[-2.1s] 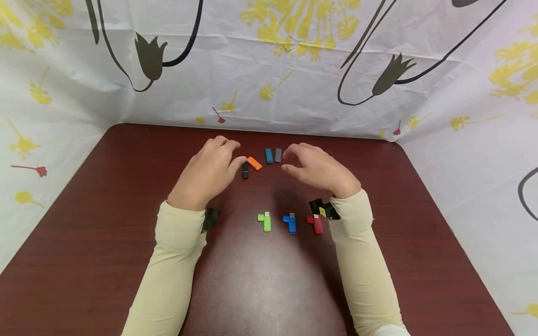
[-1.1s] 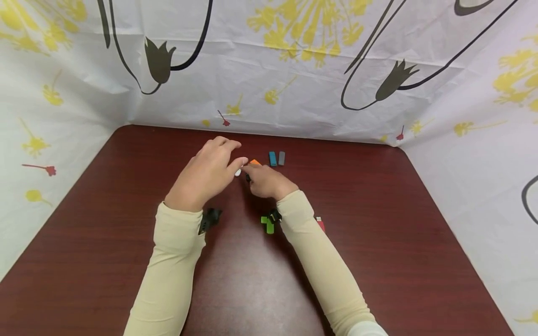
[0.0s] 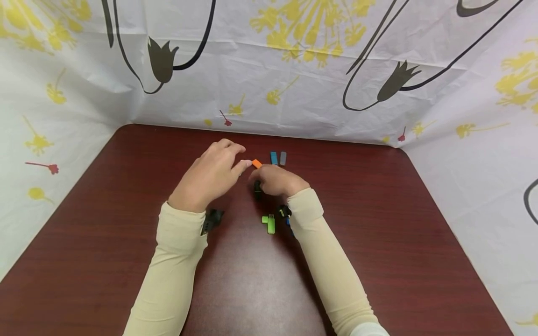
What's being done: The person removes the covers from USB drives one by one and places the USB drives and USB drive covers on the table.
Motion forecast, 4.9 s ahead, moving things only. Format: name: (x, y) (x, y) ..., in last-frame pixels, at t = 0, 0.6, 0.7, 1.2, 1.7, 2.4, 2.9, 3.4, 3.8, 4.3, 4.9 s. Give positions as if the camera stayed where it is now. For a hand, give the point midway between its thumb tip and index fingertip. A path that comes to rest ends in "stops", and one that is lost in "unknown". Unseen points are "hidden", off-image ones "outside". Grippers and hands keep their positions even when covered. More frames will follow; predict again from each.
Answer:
black USB drive: (257, 185) (259, 193) (259, 195) (261, 183) (269, 160) (270, 160) (273, 161) (274, 162) (274, 162) (277, 165) hidden
black USB drive cap: (258, 193) (253, 200) (252, 201) (251, 187) (255, 162) (256, 161) (258, 163) (258, 164) (257, 164) (241, 156) (244, 158)
left hand: (251, 157) (252, 158) (253, 158) (253, 159) (259, 166) (263, 164) (266, 167) (266, 167) (265, 166) (248, 159) (252, 160)
right hand: (261, 183) (266, 193) (266, 195) (268, 185) (274, 164) (272, 163) (274, 165) (275, 166) (277, 165) (282, 168) (258, 208)

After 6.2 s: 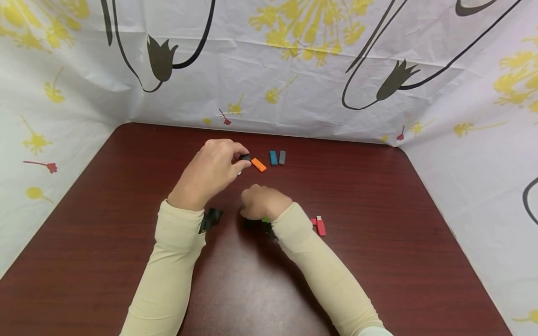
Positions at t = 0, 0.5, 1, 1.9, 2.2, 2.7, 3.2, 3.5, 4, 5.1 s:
black USB drive cap: (245, 158) (247, 167) (245, 196) (244, 210) (243, 215) stops
gray USB drive: (282, 159) (282, 159) (282, 159) (282, 159) (282, 159) (282, 159) (282, 159) (282, 159) hidden (296, 169)
gray USB drive cap: (282, 152) (282, 152) (282, 152) (282, 152) (282, 152) (282, 152) (282, 152) (282, 152) (286, 153) (289, 175)
left hand: (253, 161) (256, 171) (248, 201) (247, 214) (258, 194) (264, 156) (268, 146) (270, 147) (272, 150) unknown
right hand: (253, 213) (276, 178) (301, 153) (314, 152) (315, 150) (306, 146) (294, 141) (291, 154) (293, 164) (300, 172)

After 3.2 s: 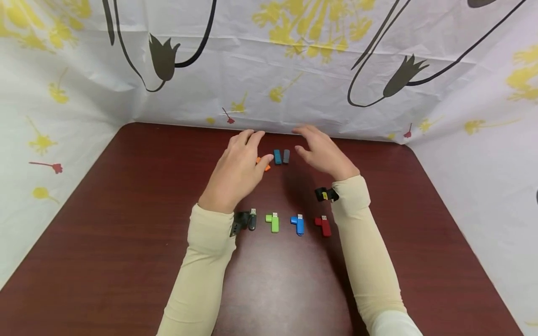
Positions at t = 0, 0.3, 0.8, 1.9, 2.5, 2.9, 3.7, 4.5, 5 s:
gray USB drive: (286, 158) (286, 158) hidden (300, 169) (301, 166) (300, 163) (299, 166) stops
gray USB drive cap: (287, 151) (287, 151) (289, 153) (293, 175) (292, 165) (289, 162) (285, 166) stops
right hand: (298, 140) (295, 153) (297, 163) (304, 171) (305, 168) (304, 166) (302, 168) stops

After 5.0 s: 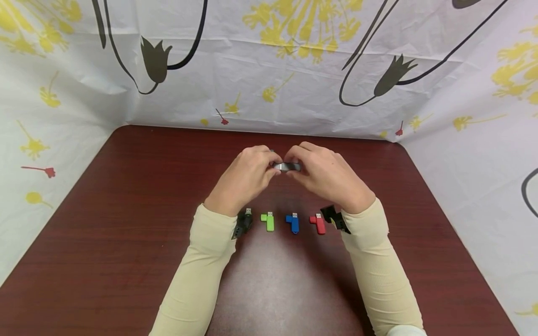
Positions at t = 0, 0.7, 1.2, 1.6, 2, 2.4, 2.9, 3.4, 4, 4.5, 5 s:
gray USB drive: (291, 167) (293, 168) (293, 169) (294, 170) (294, 170) (295, 171) (317, 170) (318, 183) (318, 194) (318, 203) (318, 199)
gray USB drive cap: (277, 167) (279, 168) (281, 170) (281, 171) (282, 171) (282, 172) (263, 163) (272, 168) (274, 169) stops
left hand: (286, 169) (288, 171) (289, 172) (289, 173) (290, 174) (291, 174) (272, 168) (281, 173) (283, 175) stops
right hand: (293, 169) (295, 171) (297, 172) (297, 173) (298, 173) (300, 174) (323, 172) (324, 187) (321, 200) (320, 199) (319, 176)

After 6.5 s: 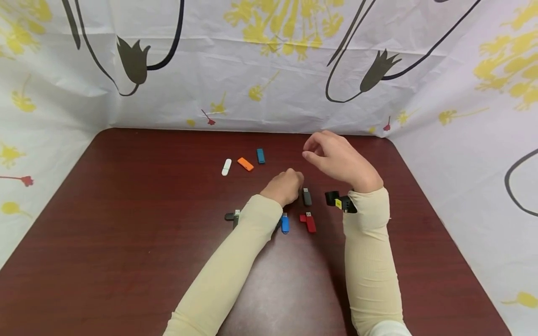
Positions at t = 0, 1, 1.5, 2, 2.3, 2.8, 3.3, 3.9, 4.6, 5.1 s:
teal USB drive: (261, 158) (261, 158) (261, 158) (261, 158) (261, 158) (260, 162) (264, 164) (266, 174) (267, 169) (268, 164)
teal USB drive cap: (260, 150) (260, 150) (260, 150) (260, 150) (260, 150) (259, 151) (261, 154) (263, 167) (260, 178) (260, 161)
left hand: (304, 189) (301, 176) (256, 151) (255, 144) (252, 140) (255, 142) (256, 144) (258, 146) (257, 147) (260, 153)
right hand: (310, 154) (312, 154) (302, 150) (276, 132) (263, 141) (262, 164) (266, 167) (275, 177) (274, 181) (274, 166)

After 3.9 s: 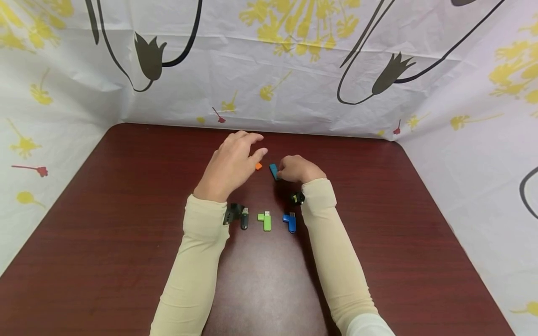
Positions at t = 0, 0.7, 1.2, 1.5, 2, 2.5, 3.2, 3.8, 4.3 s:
teal USB drive: (275, 174) (277, 168) (279, 163) (277, 158) (279, 155) (280, 155) (284, 154) (292, 157) (287, 172)
teal USB drive cap: (272, 166) (269, 177) (270, 161) (264, 158) (264, 155) stops
left hand: (269, 145) (268, 146) (271, 152) stops
right hand: (283, 177) (282, 180) (284, 165) (279, 160) (276, 158) (277, 157) (283, 157) (302, 164) (297, 181)

